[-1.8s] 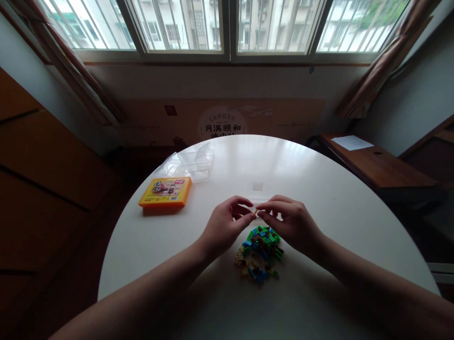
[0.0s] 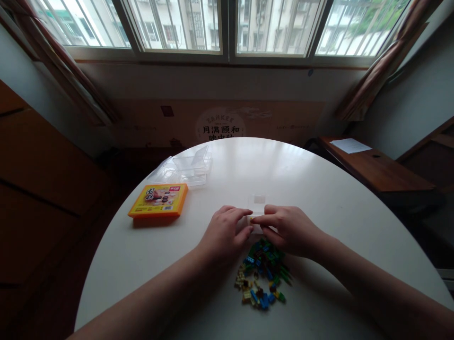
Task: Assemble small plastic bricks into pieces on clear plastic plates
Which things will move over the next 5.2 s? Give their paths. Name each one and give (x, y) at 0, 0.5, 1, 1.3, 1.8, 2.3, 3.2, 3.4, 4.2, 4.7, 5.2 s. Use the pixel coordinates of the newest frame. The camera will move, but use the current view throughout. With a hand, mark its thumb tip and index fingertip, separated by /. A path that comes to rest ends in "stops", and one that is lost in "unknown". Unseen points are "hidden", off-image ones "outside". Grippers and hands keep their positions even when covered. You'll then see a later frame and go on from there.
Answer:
left hand: (249, 228)/(253, 215) (248, 231)/(253, 215) (248, 231)/(253, 215) (249, 231)/(254, 215) (250, 232)/(253, 214) (249, 230)/(253, 214) (252, 233)/(253, 216) (251, 230)/(252, 214) (242, 214)/(241, 207) (241, 213)/(241, 210) (245, 220)/(247, 213)
right hand: (263, 229)/(251, 225) (263, 228)/(254, 227) (262, 227)/(253, 226) (262, 227)/(254, 228) (263, 226)/(256, 228) (261, 225)/(255, 227) (286, 281)/(284, 296) (284, 280)/(293, 296) (277, 280)/(286, 293) (277, 280)/(285, 291) (277, 240)/(272, 242)

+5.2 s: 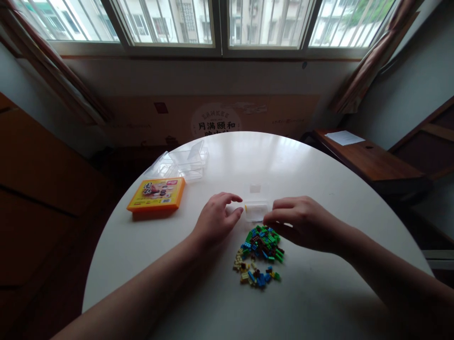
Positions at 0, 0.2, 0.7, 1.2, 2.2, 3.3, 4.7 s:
left hand: (240, 209)/(242, 203) (246, 213)/(245, 202) (246, 216)/(246, 203) stops
right hand: (270, 225)/(266, 228) (263, 206)/(261, 210) (267, 208)/(258, 211) (264, 212)/(255, 214) (257, 213)/(249, 213) (256, 211)/(248, 211) (264, 208)/(250, 206)

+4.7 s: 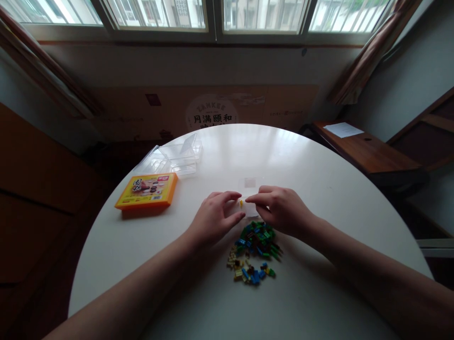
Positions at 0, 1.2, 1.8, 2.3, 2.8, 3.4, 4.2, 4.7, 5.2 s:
small yellow brick: (268, 271) (268, 271) (268, 271) (277, 274) (277, 273) (268, 251) (258, 225) (252, 226) (251, 215)
left hand: (242, 213)/(242, 198) (236, 265)/(215, 260) (236, 265)/(219, 261) (231, 261)/(216, 260) (238, 264)/(219, 260) (242, 254)/(220, 257) (256, 234)/(259, 233) (253, 231)/(253, 232) (233, 205)/(235, 203)
right hand: (259, 204)/(245, 202) (289, 271)/(298, 284) (286, 263)/(294, 276) (292, 267)/(299, 280) (288, 269)/(293, 277) (288, 270)/(292, 279) (265, 232)/(265, 232) (260, 229)/(261, 234) (262, 206)/(259, 208)

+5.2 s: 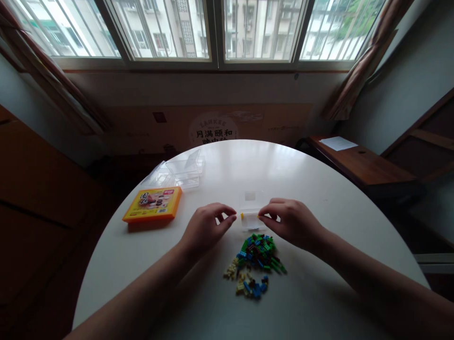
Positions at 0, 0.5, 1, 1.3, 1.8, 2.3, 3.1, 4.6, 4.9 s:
small yellow brick: (253, 227) (252, 219) (250, 219) (245, 221) (243, 222) (243, 221) (243, 221) (244, 218) (244, 217)
left hand: (235, 217)/(237, 215) (239, 226)/(242, 214) stops
right hand: (263, 218)/(260, 220) (256, 218)/(253, 221) (262, 222)/(250, 221) (259, 224)/(245, 225) (258, 226)/(245, 226) (256, 225)/(241, 224) (257, 224)/(246, 225) (256, 221)/(246, 220) (255, 222)/(243, 219)

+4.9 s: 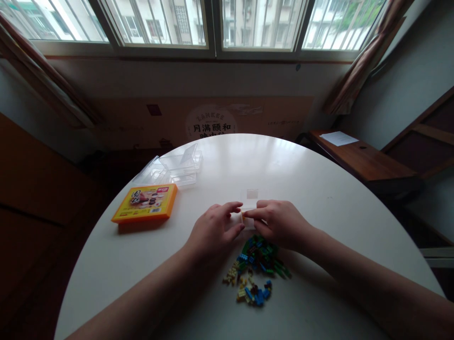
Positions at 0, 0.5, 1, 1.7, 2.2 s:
right hand: (256, 222)/(243, 219) (256, 220)/(245, 219) (256, 219)/(245, 217) (257, 223)/(250, 225) (258, 223)/(252, 226)

